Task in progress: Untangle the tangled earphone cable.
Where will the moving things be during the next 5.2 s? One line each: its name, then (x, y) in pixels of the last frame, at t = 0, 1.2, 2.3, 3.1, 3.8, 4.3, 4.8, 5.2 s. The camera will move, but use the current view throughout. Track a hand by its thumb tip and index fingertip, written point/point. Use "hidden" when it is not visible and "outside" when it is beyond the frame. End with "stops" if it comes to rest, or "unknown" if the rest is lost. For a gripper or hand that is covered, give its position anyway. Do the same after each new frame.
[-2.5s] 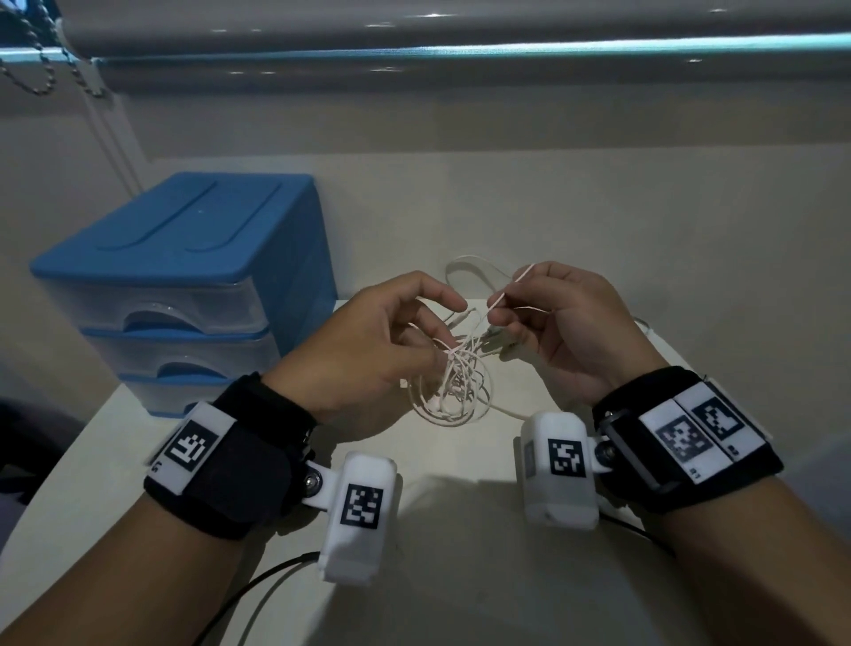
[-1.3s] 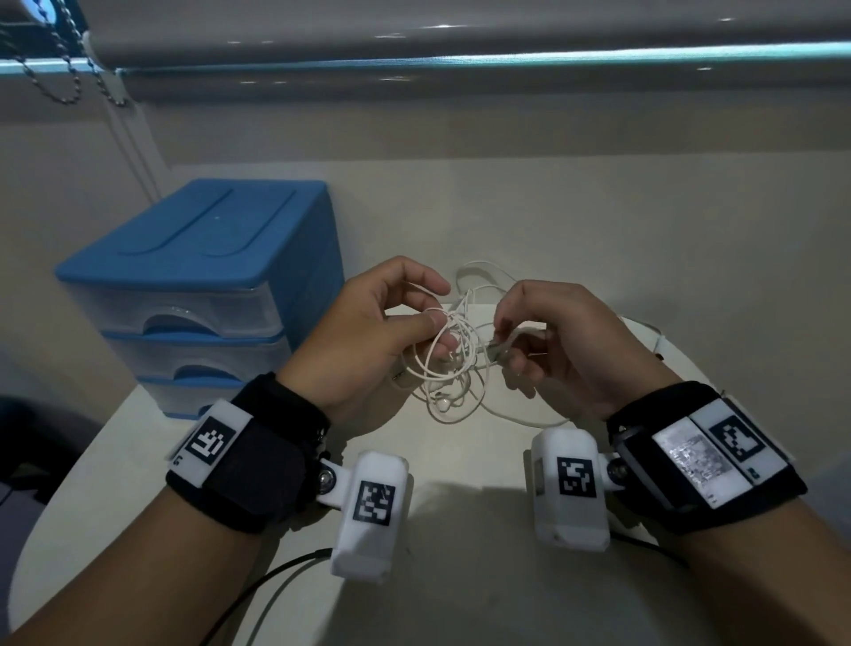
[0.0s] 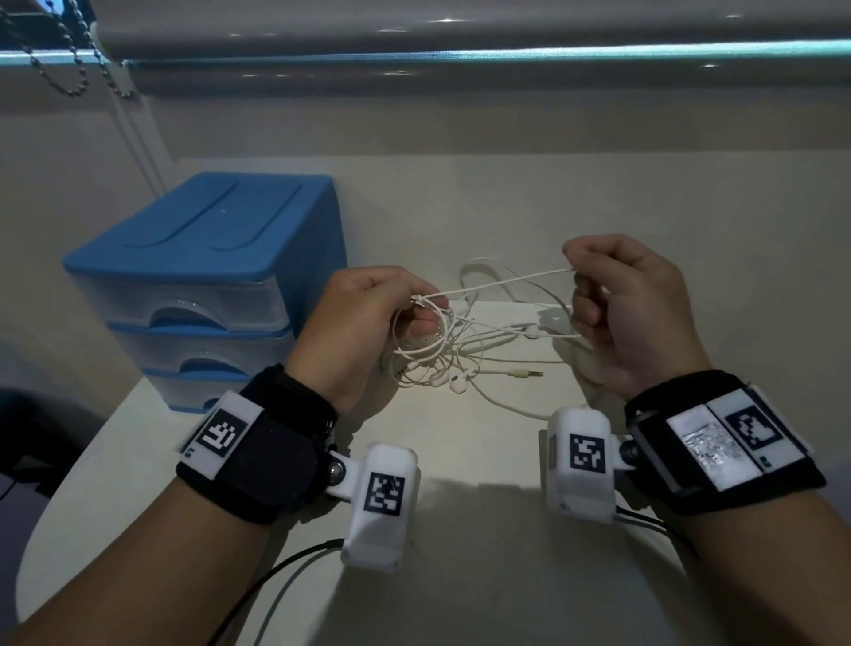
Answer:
left hand: (409, 305)/(442, 307) (445, 324)/(442, 302) (448, 309)/(449, 290) (440, 268)/(444, 268) (449, 289)/(455, 328) (429, 272)/(443, 312) (430, 297)/(454, 285) (454, 298)/(451, 277)
right hand: (569, 258)/(566, 252) (600, 221)/(586, 239) (540, 289)/(530, 345) (489, 302)/(475, 299) (620, 221)/(615, 239) (594, 228)/(601, 254) (593, 247)/(584, 229) (478, 303)/(484, 296)

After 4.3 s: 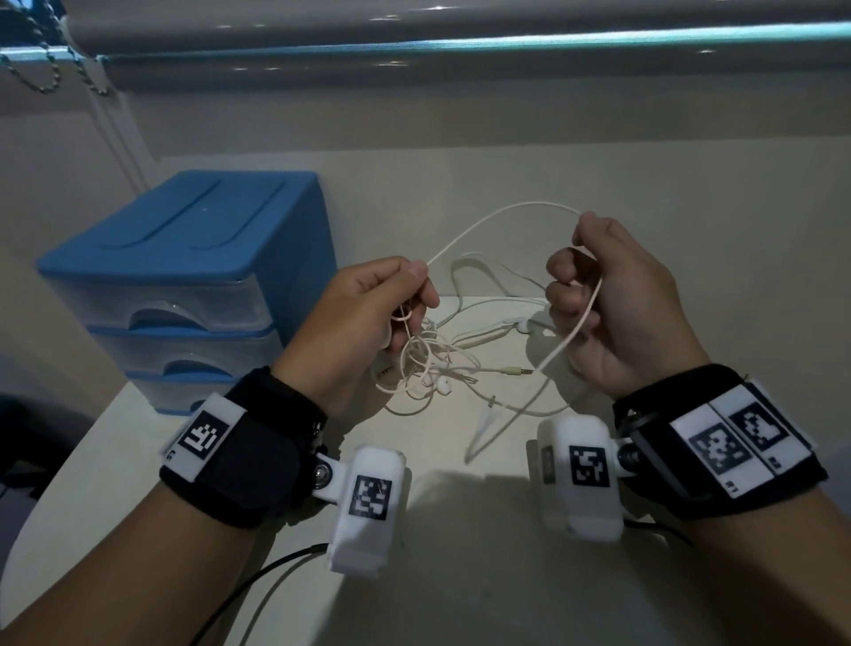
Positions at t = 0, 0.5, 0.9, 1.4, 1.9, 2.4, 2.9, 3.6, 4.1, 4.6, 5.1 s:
tangled white earphones: (428, 354) (437, 341) (445, 346) (451, 337) (456, 338) (457, 346) (453, 343) (459, 350) (451, 350) (465, 357) (456, 357)
left hand: (417, 268)/(431, 308) (419, 294)/(443, 280) (443, 294)/(439, 272) (435, 292)/(439, 289) (441, 292)/(441, 291) (447, 302)/(447, 302) (447, 301)/(444, 297) (460, 309)/(460, 312) (423, 315)/(445, 272) (453, 316)/(456, 274) (457, 309)/(448, 270)
right hand: (583, 220)/(591, 246) (583, 239)/(574, 222) (466, 299)/(472, 291) (467, 323)/(476, 278) (468, 312)/(473, 287) (473, 307)/(468, 299) (487, 283)/(477, 275) (486, 286)/(482, 277) (506, 269)/(498, 278) (491, 282)/(482, 285) (450, 304)/(470, 316)

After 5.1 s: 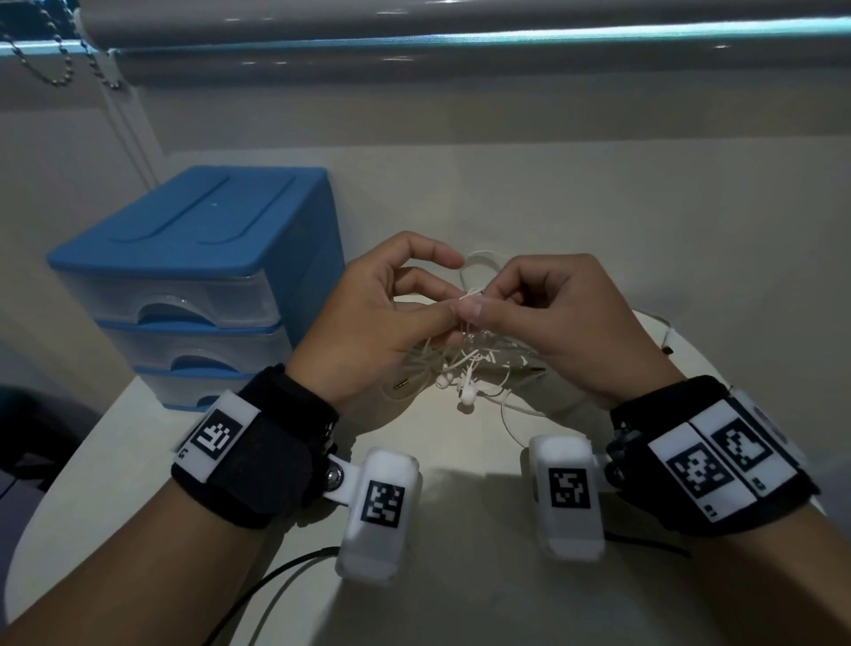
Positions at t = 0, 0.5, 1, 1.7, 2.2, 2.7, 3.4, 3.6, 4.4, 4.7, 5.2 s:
tangled white earphones: (465, 357) (470, 358) (472, 358) (458, 352) (468, 366) (451, 374) (461, 367) (466, 361) (462, 352) (465, 359) (454, 351)
left hand: (467, 308)/(458, 268) (459, 314)/(461, 290) (472, 331)/(461, 294) (443, 301)/(444, 317) (461, 323)/(461, 341) (463, 303)/(455, 328) (456, 289)/(458, 304) (459, 307)/(462, 292) (468, 313)/(468, 276) (456, 316)/(468, 284) (434, 294)/(446, 260)
right hand: (460, 303)/(480, 315) (466, 313)/(476, 320) (474, 314)/(472, 319) (499, 304)/(501, 318) (515, 278)/(521, 286) (468, 311)/(481, 350) (493, 282)/(481, 302) (497, 287)/(490, 307) (544, 242)/(537, 250) (552, 240)/(544, 245) (487, 308)/(480, 314)

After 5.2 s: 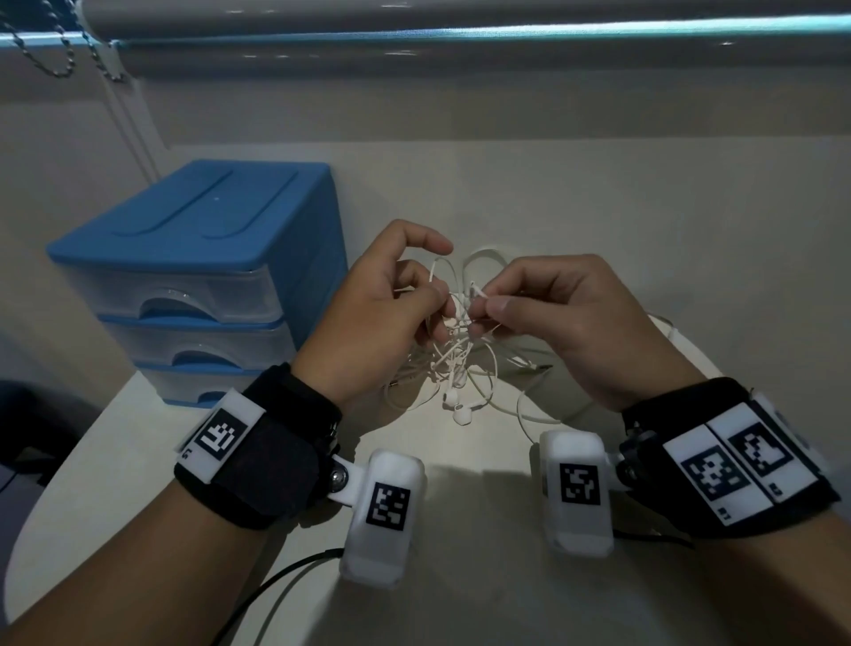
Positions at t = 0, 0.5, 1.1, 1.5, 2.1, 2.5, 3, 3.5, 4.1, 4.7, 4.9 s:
tangled white earphones: (457, 349) (456, 358) (473, 334) (493, 333) (486, 319) (486, 322) (496, 324) (470, 336) (457, 332) stops
left hand: (438, 292)/(450, 257) (453, 289)/(459, 249) (451, 286)/(447, 252) (489, 335)/(483, 305) (419, 240)/(426, 262) (422, 248)/(422, 274) (489, 319)/(468, 340) (466, 292)/(475, 304) (438, 263)/(465, 270) (467, 273)/(475, 261) (463, 289)/(468, 270)
right hand: (491, 306)/(483, 312) (472, 349)/(459, 340) (507, 292)/(510, 291) (512, 289)/(514, 299) (535, 273)/(520, 272) (530, 273)/(517, 280) (529, 263)/(518, 274) (501, 280)/(480, 285) (530, 274)/(520, 281) (469, 326)/(482, 328) (480, 312)/(483, 323)

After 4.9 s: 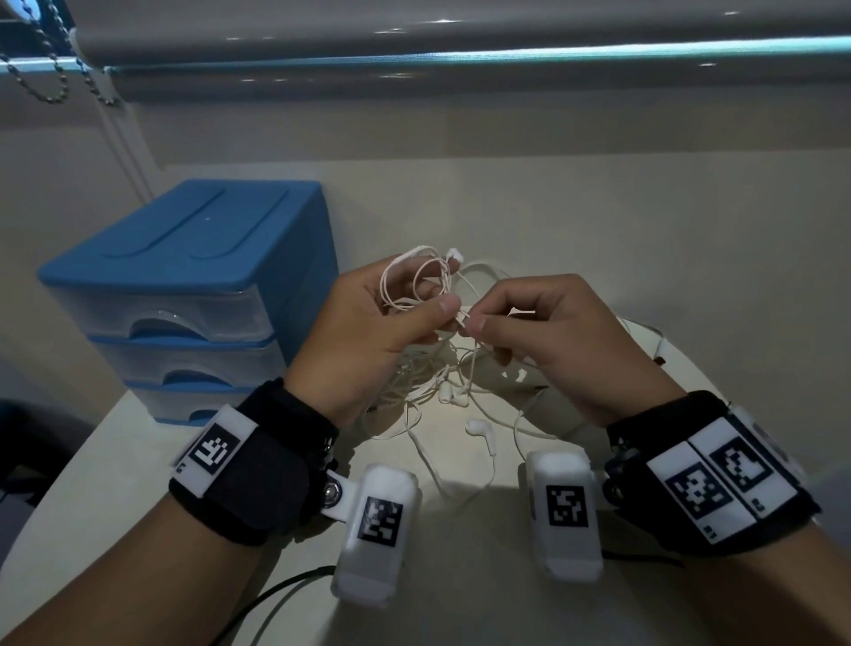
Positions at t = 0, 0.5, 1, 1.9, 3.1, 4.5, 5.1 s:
tangled white earphones: (447, 349) (444, 354) (445, 347) (452, 348) (460, 365) (472, 353) (465, 361)
left hand: (452, 303)/(456, 284) (449, 301)/(454, 272) (454, 317)/(463, 279) (455, 308)/(465, 281) (456, 294)/(465, 291) (448, 293)/(467, 311) (452, 309)/(468, 305)
right hand: (470, 326)/(473, 337) (523, 267)/(533, 290) (520, 285)/(514, 303) (488, 301)/(490, 292) (489, 271)/(471, 314) (568, 275)/(559, 311) (542, 235)/(515, 253)

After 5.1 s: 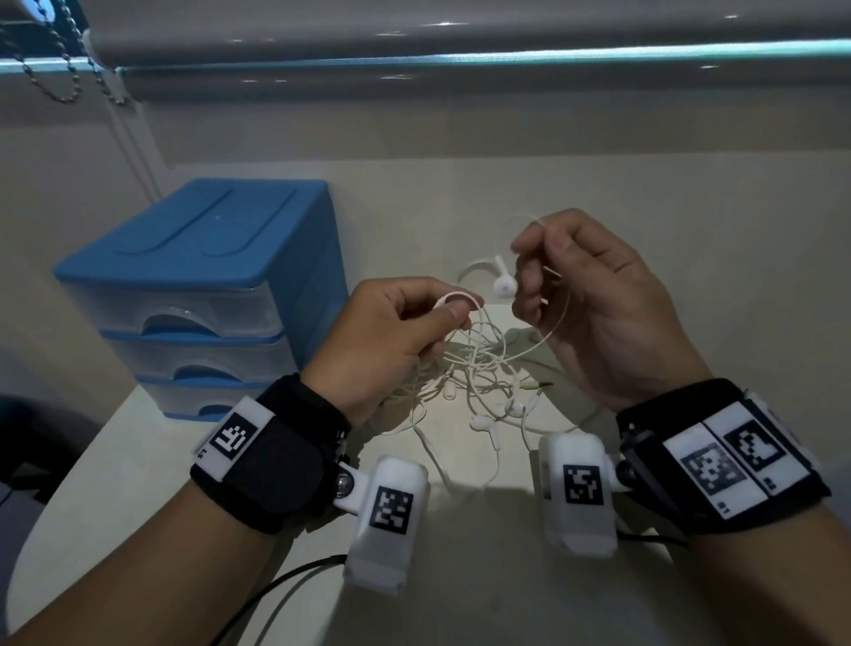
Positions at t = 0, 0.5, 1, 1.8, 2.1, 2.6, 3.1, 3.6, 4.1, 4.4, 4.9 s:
tangled white earphones: (471, 357) (455, 349) (456, 351) (468, 344) (466, 347) (463, 340) (460, 341) (488, 339) (459, 337) (461, 336) (452, 350)
left hand: (457, 306)/(473, 303) (429, 276)/(459, 280) (429, 269)/(458, 281) (466, 300)/(466, 289) (467, 300)/(468, 296) (437, 271)/(434, 285) (404, 253)/(411, 264) (483, 331)/(470, 344) (402, 259)/(420, 270) (419, 258)/(431, 267) (381, 248)/(395, 251)
right hand: (547, 234)/(520, 251) (609, 233)/(613, 258) (519, 280)/(514, 297) (484, 309)/(479, 306) (481, 321)/(477, 316) (483, 309)/(500, 311) (498, 314)/(499, 319) (510, 301)/(515, 309) (524, 312)/(529, 309) (507, 318)/(507, 320) (514, 331)/(524, 336)

